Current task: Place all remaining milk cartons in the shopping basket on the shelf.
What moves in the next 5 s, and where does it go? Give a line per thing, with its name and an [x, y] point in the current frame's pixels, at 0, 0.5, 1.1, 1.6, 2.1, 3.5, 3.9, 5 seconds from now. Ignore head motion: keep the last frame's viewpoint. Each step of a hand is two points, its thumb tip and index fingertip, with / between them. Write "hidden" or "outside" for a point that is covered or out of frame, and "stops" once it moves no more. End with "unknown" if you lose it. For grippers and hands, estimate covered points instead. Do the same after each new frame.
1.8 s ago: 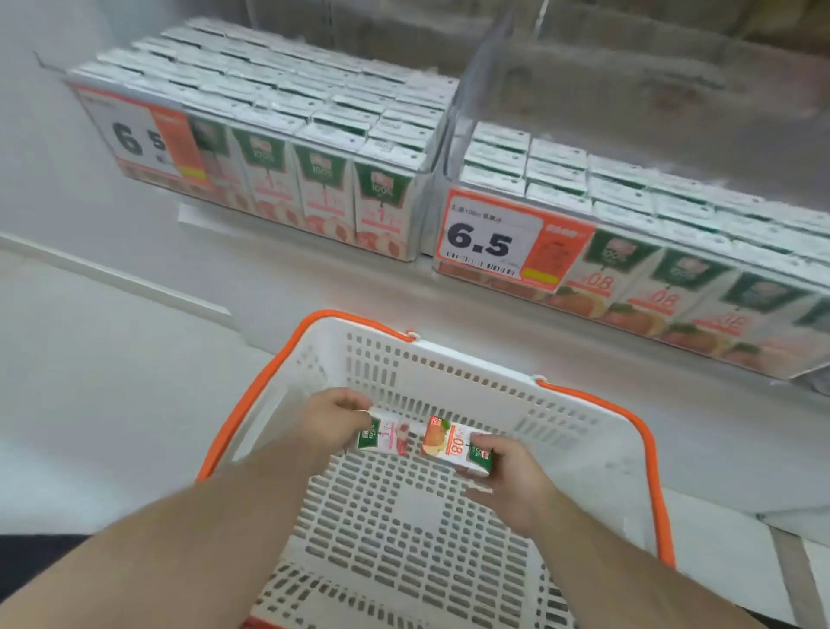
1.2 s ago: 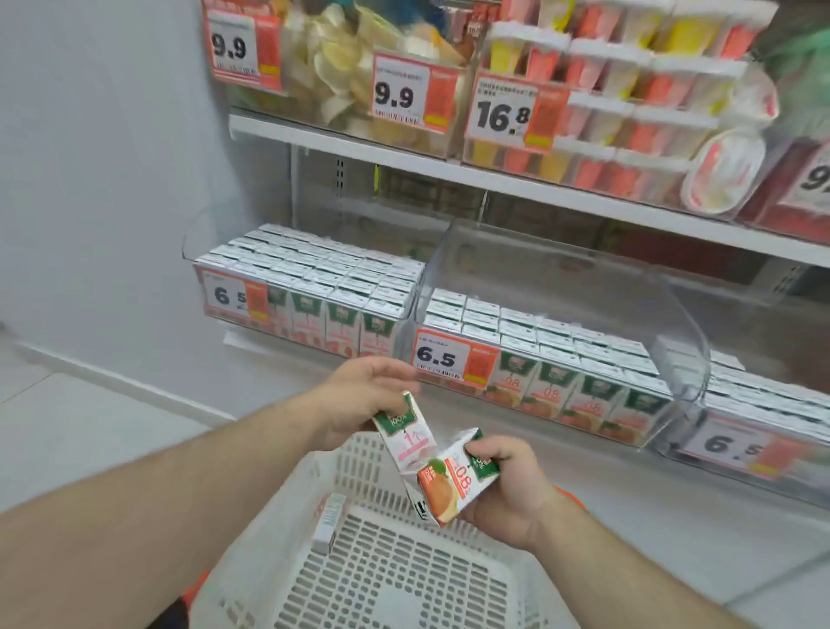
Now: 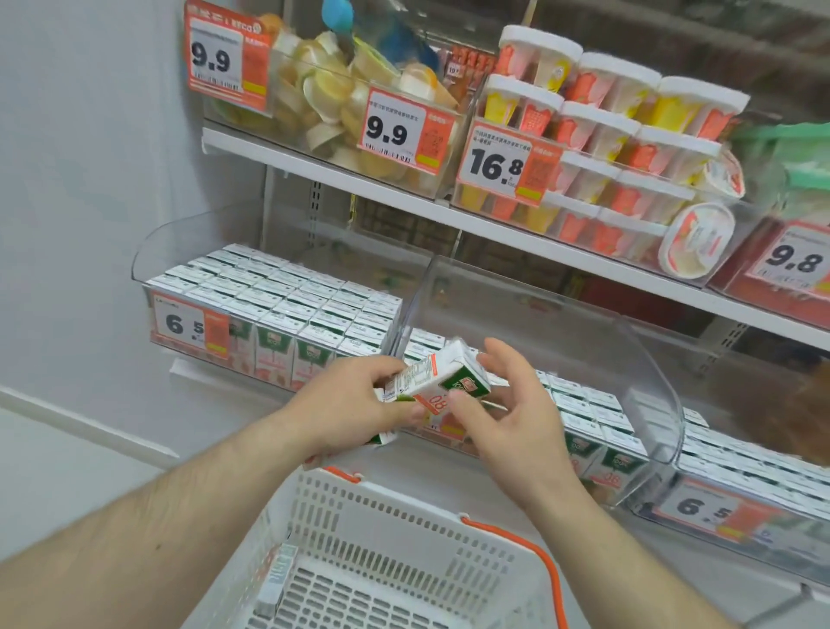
small juice carton with orange fruit print: [438, 379] [514, 378] [442, 316] [430, 328] [429, 325] hidden hidden hidden
small juice carton with pink peach print: [380, 432] [376, 409] [372, 407] [367, 404] [366, 404] [343, 321] [313, 238] [252, 245]
left hand: [429, 410]/[426, 393] [428, 346]/[419, 285] [394, 354]/[396, 367] [384, 357]/[386, 367] [389, 353]/[387, 362] [330, 334]/[342, 309] [251, 261]/[247, 239] [268, 289]/[259, 263]
right hand: [443, 395]/[473, 335] [542, 351]/[527, 361] [436, 307]/[449, 296] [433, 332]/[433, 339] [430, 322]/[436, 327] [360, 290]/[339, 311] [314, 226]/[326, 227] [257, 252]/[259, 265]

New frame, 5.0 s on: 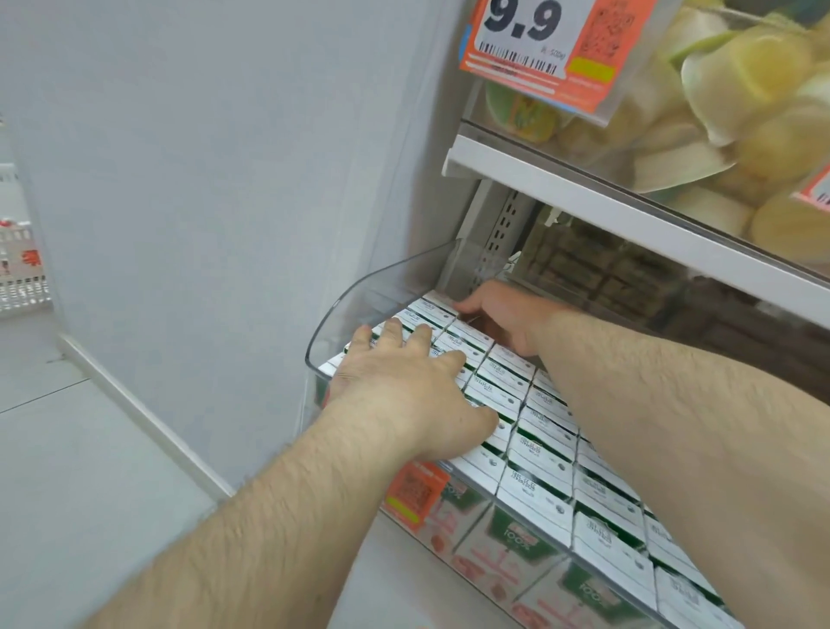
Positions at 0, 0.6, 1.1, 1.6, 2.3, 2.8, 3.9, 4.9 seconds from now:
small juice carton with pink peach print: outside outside outside outside outside outside [572, 331] [479, 323]
left hand: [491, 402]/[464, 340] [511, 408]/[494, 368] outside outside outside outside [508, 397]/[475, 341] [509, 418]/[472, 357]
right hand: [445, 312]/[440, 328] [528, 330]/[515, 328] outside outside outside outside [568, 316]/[575, 324] [462, 322]/[462, 346]

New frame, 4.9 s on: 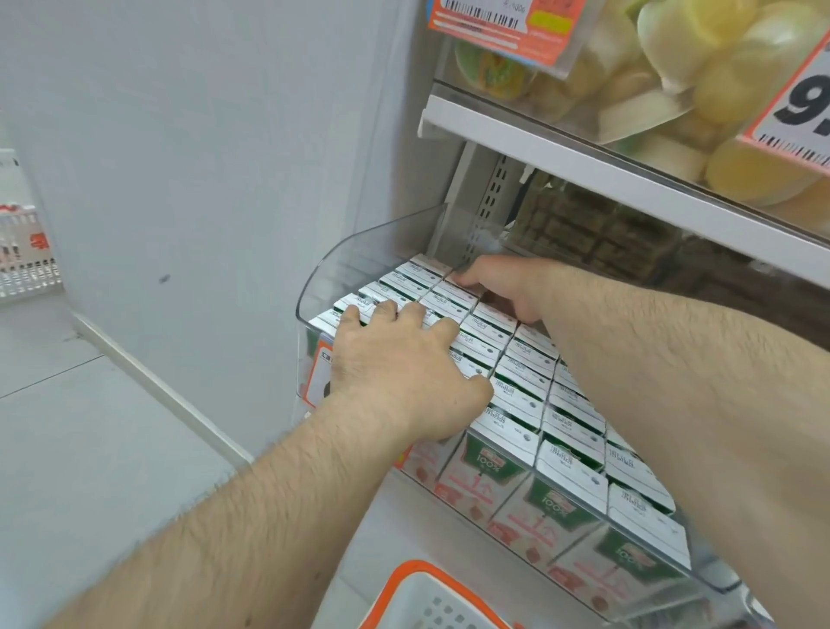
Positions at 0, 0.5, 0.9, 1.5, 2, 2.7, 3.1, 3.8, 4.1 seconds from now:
clear plastic bin of peach juice cartons: [506, 409] [506, 409] [507, 398] [501, 405] [505, 398] [499, 398] [497, 396] [482, 390] [478, 396]
left hand: [484, 363]/[454, 312] [467, 315]/[426, 256] [420, 325]/[294, 293] [410, 348]/[296, 290] [410, 343]/[292, 290] [492, 395]/[353, 377] [489, 404]/[359, 378] [536, 430]/[421, 429] [537, 431]/[440, 435]
right hand: [448, 284]/[449, 307] [512, 260]/[523, 299] [494, 268]/[501, 287] [435, 237]/[445, 285] [479, 253]/[488, 305] [548, 305]/[574, 389] [557, 309]/[567, 377] [645, 332]/[646, 370] [635, 371]/[633, 401]

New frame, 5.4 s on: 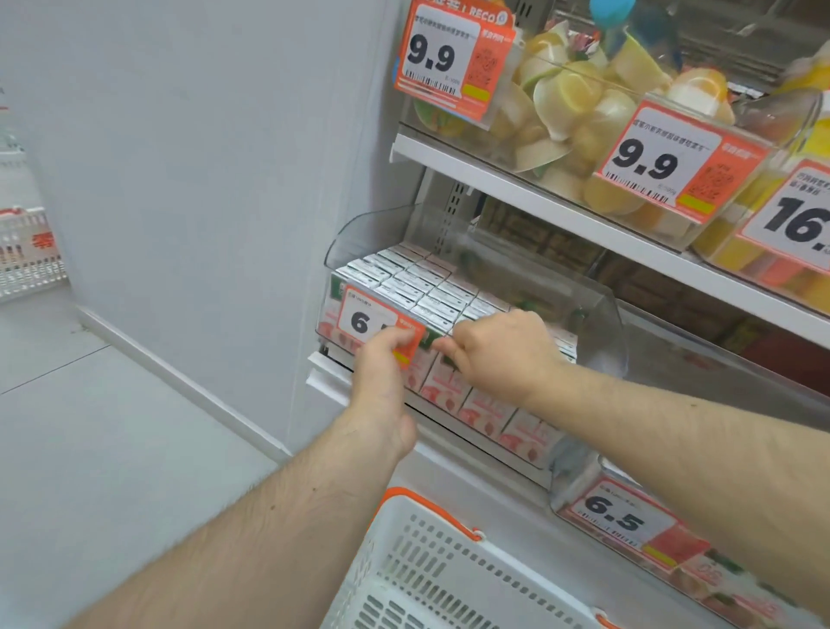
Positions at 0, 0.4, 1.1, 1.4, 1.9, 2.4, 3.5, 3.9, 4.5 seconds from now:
clear plastic bin of peach juice cartons: [460, 337] [467, 340] [466, 337] [464, 339] [447, 326] [418, 313] stops
left hand: [421, 336]/[423, 341] [433, 336]/[436, 329] [432, 344]/[425, 337] [444, 345]/[435, 342] [496, 372]/[461, 362] [621, 460]/[613, 445] [635, 500]/[613, 438] [647, 513]/[596, 419] [641, 511]/[586, 419]
right hand: [428, 334]/[455, 343] [432, 330]/[464, 341] [435, 341]/[468, 352] [431, 346]/[463, 356] [506, 381]/[516, 381] [640, 356]/[630, 378] [642, 380]/[632, 421] [697, 403]/[688, 428] [789, 451]/[773, 492]

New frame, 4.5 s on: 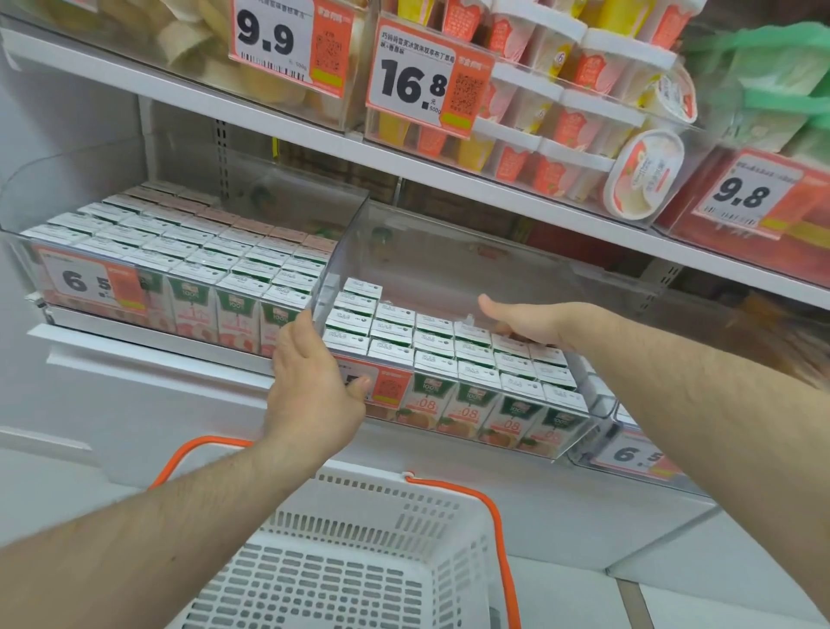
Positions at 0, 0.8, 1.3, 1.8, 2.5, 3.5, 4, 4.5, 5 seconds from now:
clear plastic bin of orange juice cartons: [460, 353] [460, 353] [454, 355] [464, 338] [459, 333] [453, 326] stops
left hand: [366, 374]/[305, 309] [369, 375]/[306, 312] [366, 364]/[302, 369] [371, 366]/[354, 355] [379, 380]/[377, 365] [609, 385]/[616, 323] [607, 383]/[614, 323] stops
right hand: [478, 294]/[494, 333] [523, 300]/[540, 327] [435, 396]/[461, 390] [455, 345]/[467, 355] [446, 347]/[459, 356] [583, 341]/[582, 361] [636, 351]/[645, 382] [643, 323]/[633, 362] [644, 318]/[636, 368]

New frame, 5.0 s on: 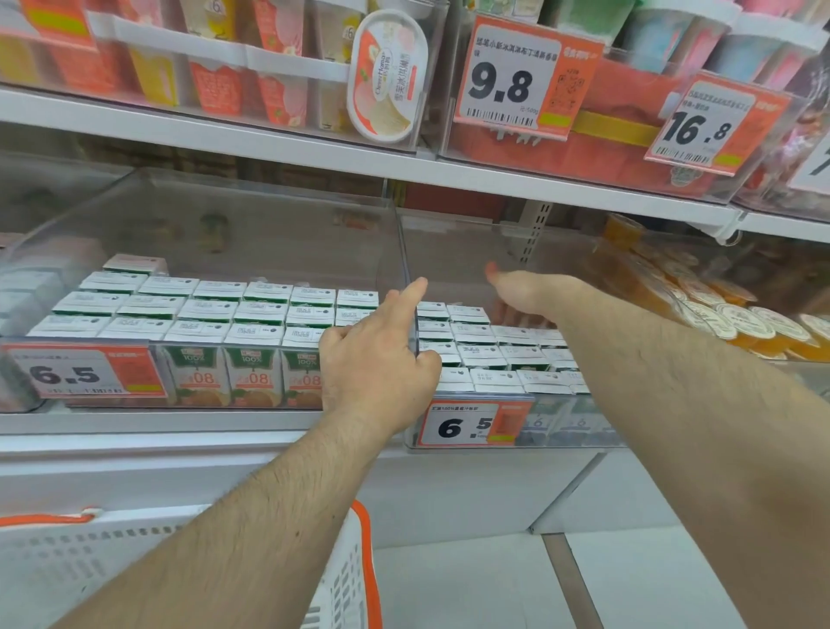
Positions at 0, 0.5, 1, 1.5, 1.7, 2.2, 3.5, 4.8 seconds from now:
clear plastic bin of blue-white milk cartons: [516, 363] [516, 363] [516, 363] [516, 363] [516, 363] [536, 371] [553, 364] [521, 347]
left hand: [419, 346]/[418, 272] [417, 345]/[415, 273] [418, 344]/[413, 275] [417, 343]/[413, 275] [418, 342]/[415, 275] [421, 344]/[418, 274] [436, 341]/[417, 270] [371, 361]/[403, 317]
right hand: [485, 264]/[492, 321] [553, 317]/[562, 316] [575, 295]/[604, 300] [580, 292]/[602, 313] [600, 307]/[629, 335] [613, 324]/[642, 345] [557, 379]/[559, 376] [526, 359]/[541, 332]

